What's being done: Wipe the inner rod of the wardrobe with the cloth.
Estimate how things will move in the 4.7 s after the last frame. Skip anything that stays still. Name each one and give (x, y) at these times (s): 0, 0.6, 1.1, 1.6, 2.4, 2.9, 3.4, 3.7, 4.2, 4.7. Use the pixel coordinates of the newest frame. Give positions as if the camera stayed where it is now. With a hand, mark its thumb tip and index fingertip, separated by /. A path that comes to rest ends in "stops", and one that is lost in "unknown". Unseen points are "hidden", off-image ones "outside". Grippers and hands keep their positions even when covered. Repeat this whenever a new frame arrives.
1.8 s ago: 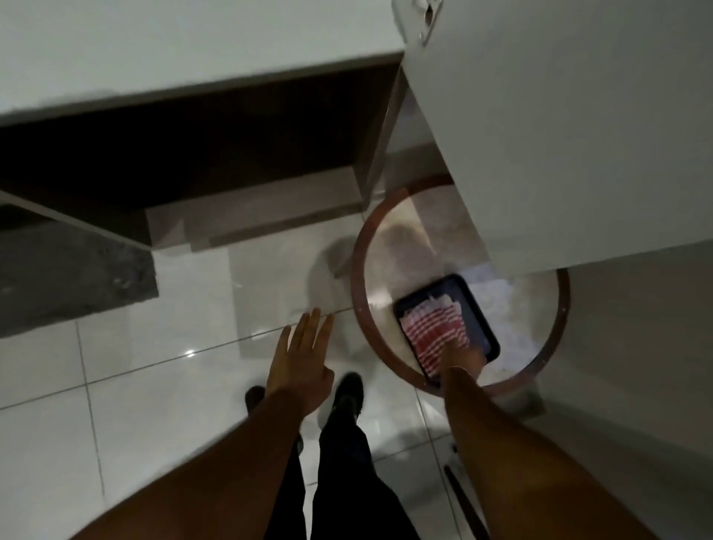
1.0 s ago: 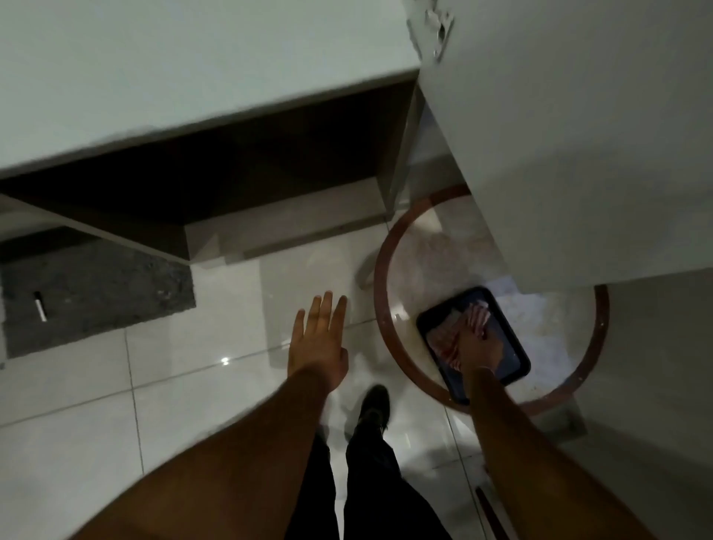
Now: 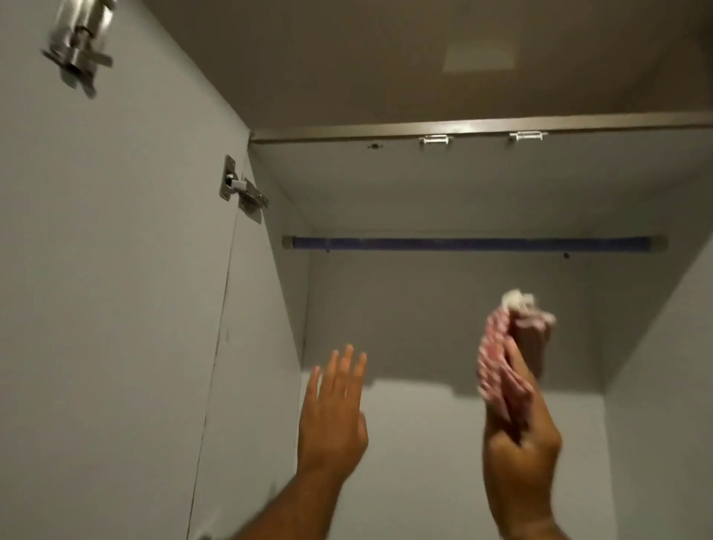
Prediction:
red and white checked cloth: (509, 351) (370, 242) (355, 240) (356, 249) (601, 246) (510, 247) (336, 244) (315, 239) (389, 267) (446, 460)
left hand: (357, 408)/(357, 347) (304, 272)/(294, 224) (296, 259)/(291, 225) (320, 254)/(308, 221) (385, 265)/(387, 237) (391, 262)/(387, 230) (310, 251)/(293, 208) (309, 245)/(288, 204) (340, 301)/(333, 246) (370, 473)/(362, 420)
right hand: (502, 378)/(524, 340) (345, 282)/(349, 247) (296, 251)/(303, 238) (370, 248)/(369, 226) (595, 261)/(615, 243) (495, 259)/(522, 247) (345, 246)/(346, 231) (324, 251)/(318, 231) (392, 289)/(388, 266) (457, 448)/(434, 445)

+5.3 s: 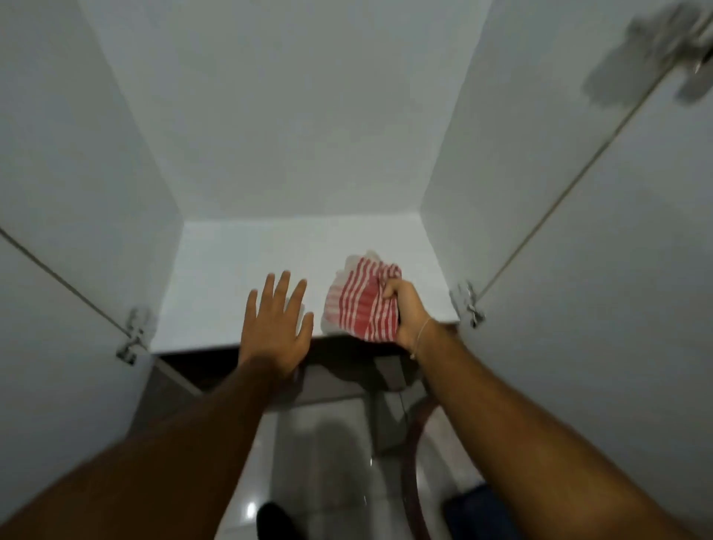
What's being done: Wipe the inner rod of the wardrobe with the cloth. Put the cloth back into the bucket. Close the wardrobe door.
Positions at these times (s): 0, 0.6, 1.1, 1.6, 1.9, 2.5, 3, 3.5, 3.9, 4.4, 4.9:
red and white checked cloth: (364, 298) (479, 528) outside hidden hidden hidden hidden hidden hidden hidden hidden
wardrobe door with black handle and lock: (613, 301) (613, 301) (613, 301) (613, 301) (613, 301) (613, 301) (613, 301) (613, 301) outside hidden hidden
left hand: (310, 312)/(301, 280) (364, 531)/(349, 489) outside/(342, 500) (336, 288)/(307, 234) outside unknown
right hand: (385, 301)/(363, 290) outside (447, 538)/(441, 499) (388, 270)/(405, 215) outside unknown

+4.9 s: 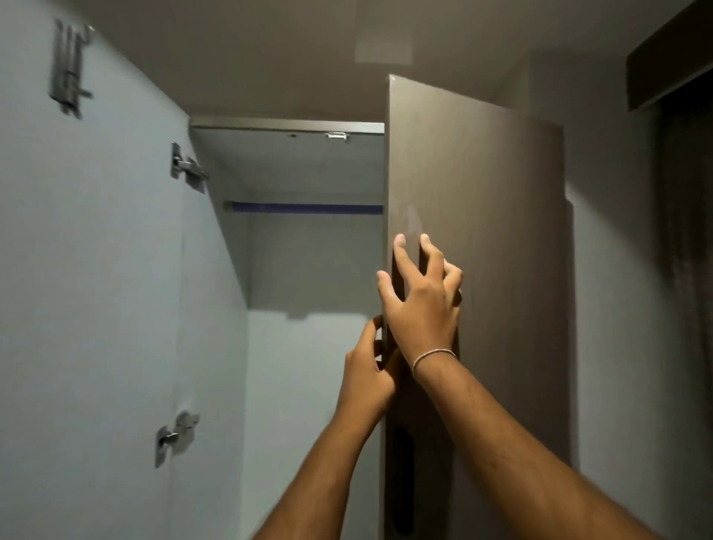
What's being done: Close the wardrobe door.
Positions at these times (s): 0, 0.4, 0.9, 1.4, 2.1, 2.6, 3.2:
wardrobe door with black handle and lock: (481, 312) (469, 293) (445, 301) stops
wardrobe door with slide bolt: (53, 276) (53, 276) (53, 276) (2, 314) (245, 298) (258, 311) (259, 312)
left hand: (406, 344)/(393, 315) (378, 342)/(376, 312) (2, 317)/outside outside (334, 335)/(308, 311) (384, 341)/(353, 292) (368, 349)/(359, 294)
right hand: (382, 272)/(400, 237) (369, 277)/(383, 251) outside/(47, 108) outside (327, 214)/(352, 162) (359, 236)/(378, 206) (361, 257)/(376, 225)

